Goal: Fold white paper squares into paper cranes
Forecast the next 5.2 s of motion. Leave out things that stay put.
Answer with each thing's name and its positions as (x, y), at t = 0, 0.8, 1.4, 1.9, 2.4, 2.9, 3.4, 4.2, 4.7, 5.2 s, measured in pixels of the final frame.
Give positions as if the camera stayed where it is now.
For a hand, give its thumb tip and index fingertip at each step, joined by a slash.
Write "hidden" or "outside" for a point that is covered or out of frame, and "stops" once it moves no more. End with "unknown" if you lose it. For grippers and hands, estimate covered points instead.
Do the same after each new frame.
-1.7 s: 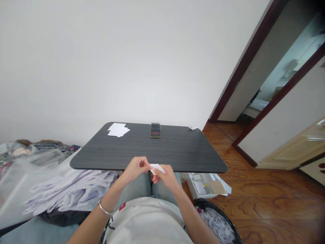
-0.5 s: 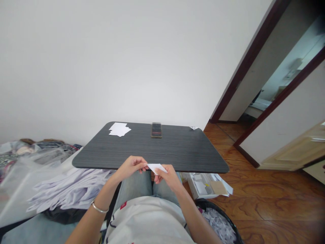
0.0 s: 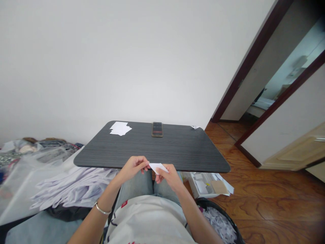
partly folded white paper crane: (158, 167) (156, 167) (157, 163) (155, 164) (155, 164) (156, 165) (159, 160) stops
left hand: (150, 163)/(149, 168) (151, 159)/(150, 168) (155, 160)/(156, 161) (155, 161)/(152, 152) (155, 162)/(153, 154) (154, 160)/(152, 152) (156, 159)/(156, 159) (157, 161)/(159, 161) stops
right hand: (156, 168)/(156, 176) (159, 164)/(155, 173) (162, 166)/(157, 159) (160, 165)/(158, 162) (159, 167)/(156, 162) (161, 165)/(160, 157) (163, 163)/(162, 159) stops

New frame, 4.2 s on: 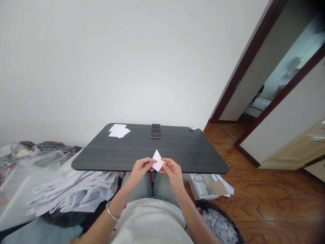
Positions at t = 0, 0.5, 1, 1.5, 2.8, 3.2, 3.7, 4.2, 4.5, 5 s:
left hand: (156, 163)/(157, 163) (155, 163)/(157, 162) (156, 162)/(158, 162) (157, 165)/(159, 162) (153, 163)/(156, 156) (151, 162)/(153, 155) (151, 161)/(156, 158) (152, 164)/(158, 161) (153, 166)/(159, 161) (150, 168)/(156, 159)

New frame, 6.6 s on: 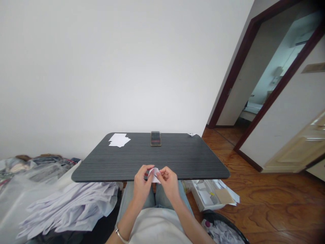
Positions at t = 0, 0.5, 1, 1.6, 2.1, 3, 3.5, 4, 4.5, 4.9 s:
partly folded white paper crane: (155, 176) (154, 175) (152, 174) (154, 167) (154, 168) (154, 170) (151, 172) (149, 173) (154, 173) (152, 174)
left hand: (152, 171)/(155, 168) (151, 171)/(155, 168) (150, 172)/(154, 167) (154, 173)/(153, 163) (154, 172)/(155, 163) (151, 170)/(153, 164) (146, 171)/(148, 170) (141, 168)/(147, 168) (151, 176)/(154, 165) (153, 175)/(154, 167)
right hand: (156, 173)/(158, 176) (158, 170)/(154, 170) (154, 175)/(154, 173) (159, 171)/(157, 169) (158, 173)/(155, 169) (158, 175)/(154, 172) (157, 175)/(153, 173) (155, 176)/(152, 174) (157, 173)/(155, 172) (153, 176)/(151, 174)

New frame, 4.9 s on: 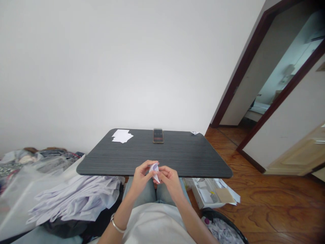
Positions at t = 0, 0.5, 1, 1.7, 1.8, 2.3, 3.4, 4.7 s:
left hand: (156, 172)/(157, 163) (155, 167)/(156, 160) (153, 170)/(156, 161) (151, 168)/(155, 164) (151, 169)/(155, 164) (152, 169)/(156, 163) (161, 182)/(163, 181) (155, 170)/(156, 164)
right hand: (156, 172)/(154, 171) (155, 174)/(153, 169) (155, 173)/(153, 171) (153, 175)/(151, 172) (154, 175)/(151, 172) (154, 173)/(152, 172) (160, 170)/(160, 175) (160, 169)/(160, 175)

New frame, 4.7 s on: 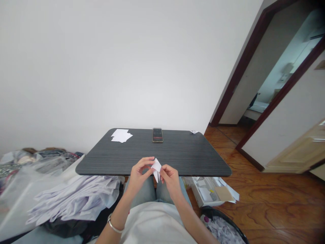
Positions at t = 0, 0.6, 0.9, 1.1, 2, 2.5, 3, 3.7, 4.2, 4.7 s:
left hand: (154, 169)/(156, 164) (154, 169)/(154, 164) (156, 170)/(155, 163) (155, 168)/(156, 163) (157, 171)/(159, 165) (156, 172)/(160, 166) (155, 169)/(156, 166) (156, 171)/(157, 170) (157, 170)/(155, 171) (158, 169)/(154, 165)
right hand: (159, 168)/(160, 174) (158, 170)/(156, 175) (159, 168)/(158, 177) (160, 167)/(159, 177) (162, 165)/(162, 176) (161, 166)/(160, 177) (161, 169)/(158, 167) (159, 170)/(159, 172) (159, 168)/(161, 171) (160, 168)/(163, 164)

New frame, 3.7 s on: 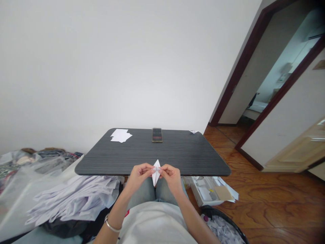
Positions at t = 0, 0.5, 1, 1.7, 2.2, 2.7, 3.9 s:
left hand: (155, 171)/(156, 170) (156, 169)/(154, 171) (158, 169)/(154, 164) (161, 174)/(157, 166) (162, 175)/(159, 171) (163, 176)/(160, 178) (161, 172)/(161, 179)
right hand: (158, 170)/(158, 172) (159, 168)/(160, 171) (160, 168)/(162, 164) (160, 167)/(162, 173) (161, 166)/(161, 171) (162, 166)/(163, 172) (164, 164)/(165, 171)

